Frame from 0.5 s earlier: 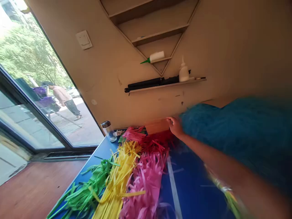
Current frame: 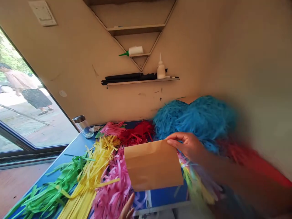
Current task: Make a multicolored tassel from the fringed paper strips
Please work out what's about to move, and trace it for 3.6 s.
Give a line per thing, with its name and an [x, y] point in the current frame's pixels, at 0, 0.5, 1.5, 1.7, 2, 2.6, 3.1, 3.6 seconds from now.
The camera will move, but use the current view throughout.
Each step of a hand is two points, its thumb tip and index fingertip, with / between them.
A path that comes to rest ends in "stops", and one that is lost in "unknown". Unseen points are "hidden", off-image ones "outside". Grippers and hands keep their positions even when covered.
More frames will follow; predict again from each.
brown paper sheet: [153, 165] outside outside outside hidden hidden outside hidden
right hand: [169, 143]/[164, 144] outside outside outside outside outside outside outside

